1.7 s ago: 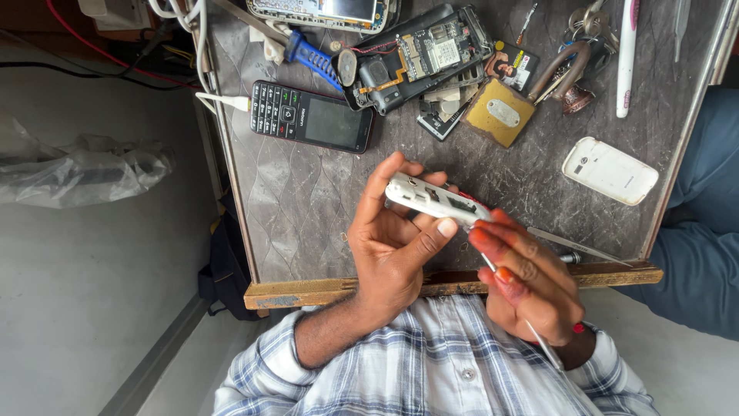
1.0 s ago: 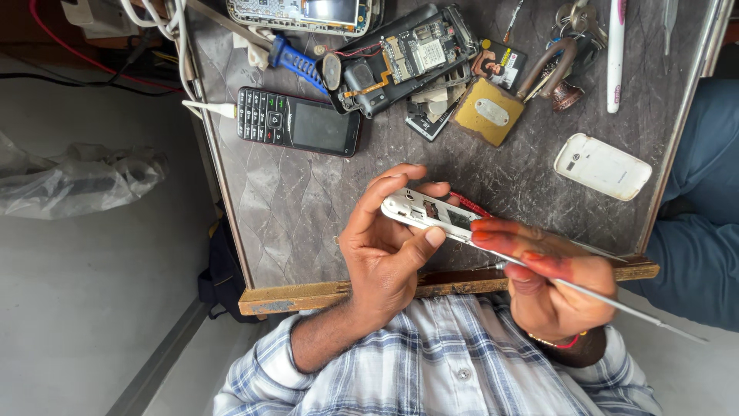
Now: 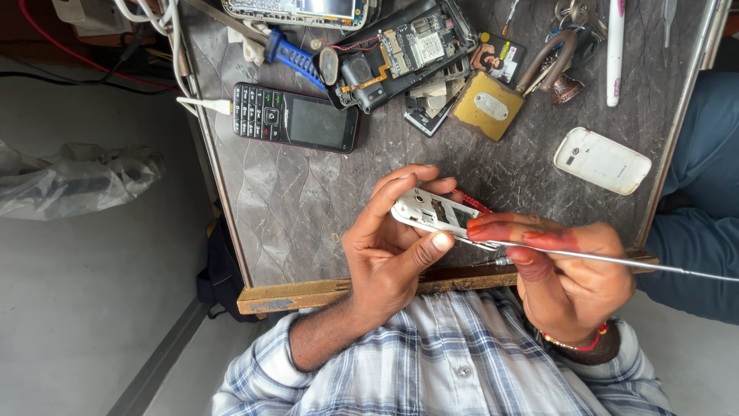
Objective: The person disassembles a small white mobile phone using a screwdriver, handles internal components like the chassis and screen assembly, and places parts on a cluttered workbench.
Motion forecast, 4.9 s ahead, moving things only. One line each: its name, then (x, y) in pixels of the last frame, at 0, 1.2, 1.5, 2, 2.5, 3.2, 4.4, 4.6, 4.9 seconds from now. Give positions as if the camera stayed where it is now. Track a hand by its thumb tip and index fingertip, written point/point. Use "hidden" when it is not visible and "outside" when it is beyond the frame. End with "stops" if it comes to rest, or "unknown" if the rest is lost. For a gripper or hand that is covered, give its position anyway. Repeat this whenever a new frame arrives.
small white mobile phone: (441, 217) (441, 218) (440, 217) (425, 213) (428, 221) (438, 231) (442, 228) (443, 228) (427, 219)
long metal pry tool: (606, 260) (553, 296) (525, 299) (496, 317) (581, 302) (599, 287) (605, 289) (603, 282) (604, 261)
left hand: (447, 242)/(414, 183) (456, 241)/(428, 187) (457, 242)/(429, 187) (452, 237)/(394, 175) (450, 251)/(413, 189) (459, 249)/(433, 199) (462, 245)/(441, 214) (462, 240)/(443, 217) (448, 238)/(446, 229)
right hand: (525, 249)/(544, 231) (485, 268)/(507, 250) (476, 264)/(478, 240) (446, 268)/(464, 262) (513, 277)/(525, 244) (523, 272)/(561, 244) (517, 268)/(547, 237) (521, 265)/(554, 241) (532, 257)/(563, 239)

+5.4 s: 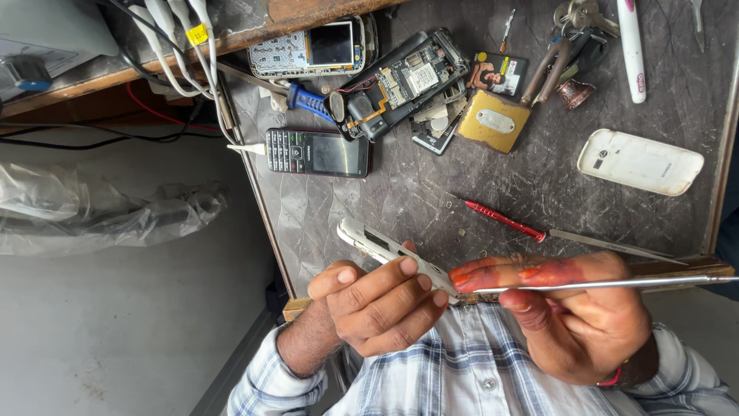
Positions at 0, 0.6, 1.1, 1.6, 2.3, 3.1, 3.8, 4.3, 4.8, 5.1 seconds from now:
small white mobile phone: (396, 254) (390, 252) (392, 251) (410, 237) (416, 215) stops
long metal pry tool: (600, 284) (590, 285) (584, 280) (554, 217) (548, 302) (588, 262) (580, 234) (547, 300) (566, 293) (563, 299)
left hand: (431, 294)/(445, 302) (436, 286)/(435, 288) (436, 278)/(438, 286) (444, 259)/(453, 245) (437, 225)/(443, 214) (432, 232)/(439, 222) (437, 230)/(450, 220) (429, 223)/(446, 210) (431, 225)/(448, 212) (435, 228)/(438, 212)
right hand: (520, 294)/(542, 266) (516, 297)/(534, 269) (505, 296)/(521, 269) (503, 252)/(506, 247) (487, 272)/(511, 265) (509, 264)/(523, 241) (500, 249)/(515, 240) (487, 254)/(480, 237) (484, 249)/(500, 240) (492, 261)/(511, 251)

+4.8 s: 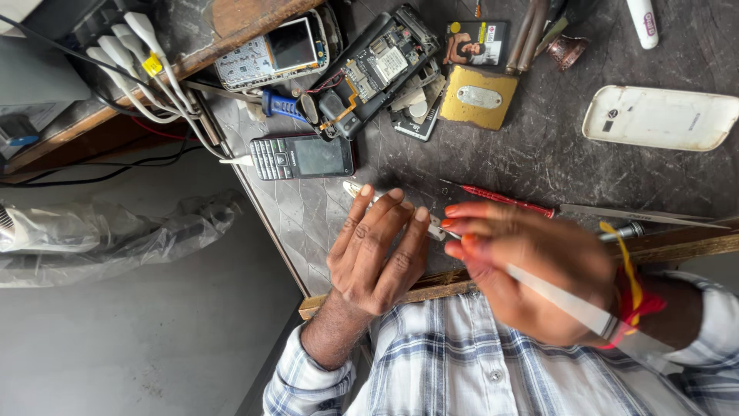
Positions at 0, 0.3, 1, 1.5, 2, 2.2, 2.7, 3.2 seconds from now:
small white mobile phone: (395, 211) (396, 213) (420, 242) (415, 230) (412, 232) (411, 232) (411, 230) (401, 227)
long metal pry tool: (552, 295) (548, 301) (559, 261) (545, 316) (547, 296) (552, 288) (546, 276) (496, 326)
left hand: (415, 220)/(425, 208) (418, 223)/(412, 211) (451, 263)/(404, 234) (436, 251)/(384, 193) (437, 251)/(388, 194) (440, 253)/(389, 195) (441, 251)/(390, 194) (433, 244)/(372, 200)
right hand: (462, 248)/(478, 237) (471, 261)/(488, 251) (493, 276)/(501, 250) (460, 284)/(478, 268) (467, 278)/(476, 256) (468, 276)/(468, 252) (467, 275)/(469, 251) (441, 281)/(458, 272)

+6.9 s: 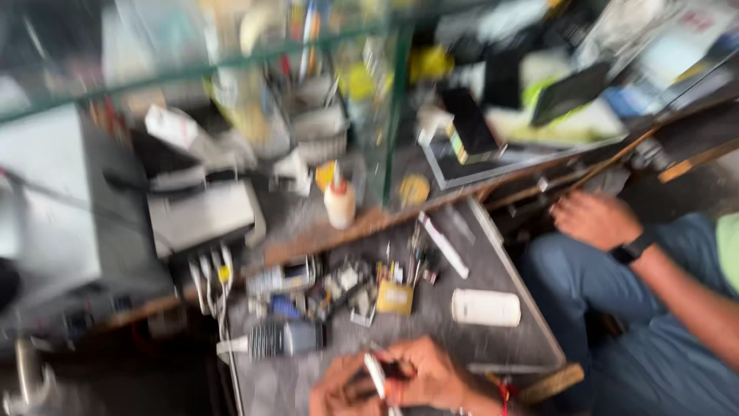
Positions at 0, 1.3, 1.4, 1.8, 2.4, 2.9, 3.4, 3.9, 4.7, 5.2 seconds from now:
small white mobile phone: (376, 374) outside outside outside outside outside outside outside outside outside
left hand: (386, 389)/(372, 346) outside outside outside outside outside outside outside outside outside
right hand: (489, 290)/(473, 280) outside outside outside outside outside outside outside outside outside

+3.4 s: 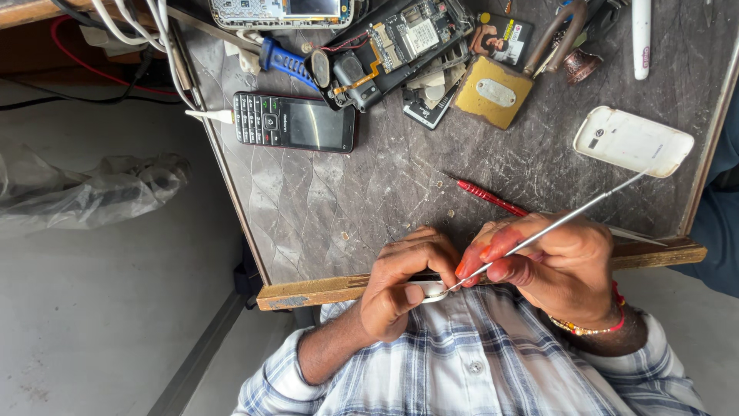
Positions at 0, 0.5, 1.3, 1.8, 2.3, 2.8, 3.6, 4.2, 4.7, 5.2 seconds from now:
small white mobile phone: (428, 290) (431, 294) (430, 287) (432, 276) (412, 265) (459, 263) (423, 252) (427, 239) (436, 234) (425, 229)
long metal pry tool: (546, 230) (560, 254) (560, 365) (528, 372) (545, 228) (540, 316) (486, 195) (485, 275) (491, 228) (475, 255)
white phone front cover with keypad: hidden hidden hidden hidden (412, 266) (417, 261) (424, 253) hidden hidden hidden
left hand: (416, 295)/(449, 284) (421, 297)/(450, 286) (419, 291)/(447, 279) (419, 275)/(449, 267) (353, 246)/(387, 241) (433, 297)/(466, 235) (461, 283)/(414, 213) (444, 263)/(412, 201) (446, 256)/(413, 180) (444, 255)/(400, 170)
right hand: (498, 271)/(491, 251) (488, 289)/(487, 266) (475, 329)/(498, 311) (471, 326)/(494, 320) (499, 244)/(480, 232) (482, 272)/(484, 251) (455, 238)/(440, 201) (447, 252)/(438, 222) (455, 236)/(445, 209) (463, 263)/(448, 228)

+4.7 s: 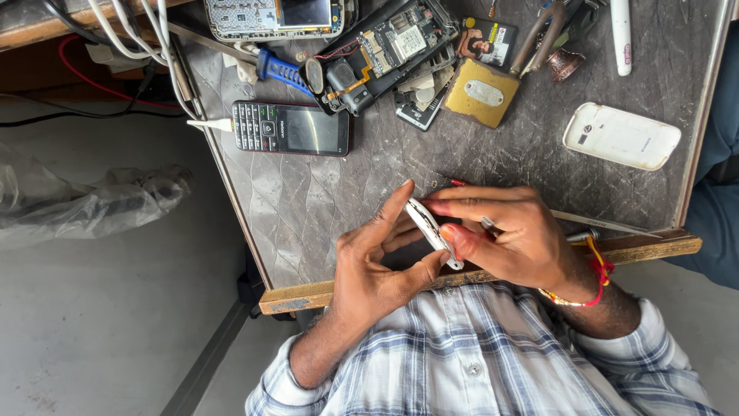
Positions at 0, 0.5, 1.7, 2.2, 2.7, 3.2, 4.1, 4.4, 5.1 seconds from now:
small white mobile phone: (433, 232) (422, 228) (408, 227) (411, 229) (415, 227) (395, 228) (393, 224) (401, 230) (409, 237)
long metal pry tool: (487, 225) (473, 253) (423, 257) (437, 248) (440, 245) (445, 262) (428, 301) (456, 307) (476, 302)
white phone front cover with keypad: hidden hidden hidden hidden hidden hidden (392, 221) (406, 224) (446, 240)
left hand: (444, 255)/(410, 180) (442, 253)/(396, 170) (425, 238)/(387, 181) (439, 250)/(396, 184) (442, 254)/(404, 188) (415, 255)/(370, 169) (401, 256)/(364, 164) (402, 262)/(386, 168) (416, 224)/(411, 188)
right hand: (451, 234)/(441, 208) (461, 261)/(446, 227) (446, 260)/(435, 219) (439, 258)/(435, 219) (443, 266)/(434, 218) (441, 276)/(431, 232) (439, 260)/(428, 233) (453, 263)/(450, 240) (445, 256)/(454, 226)

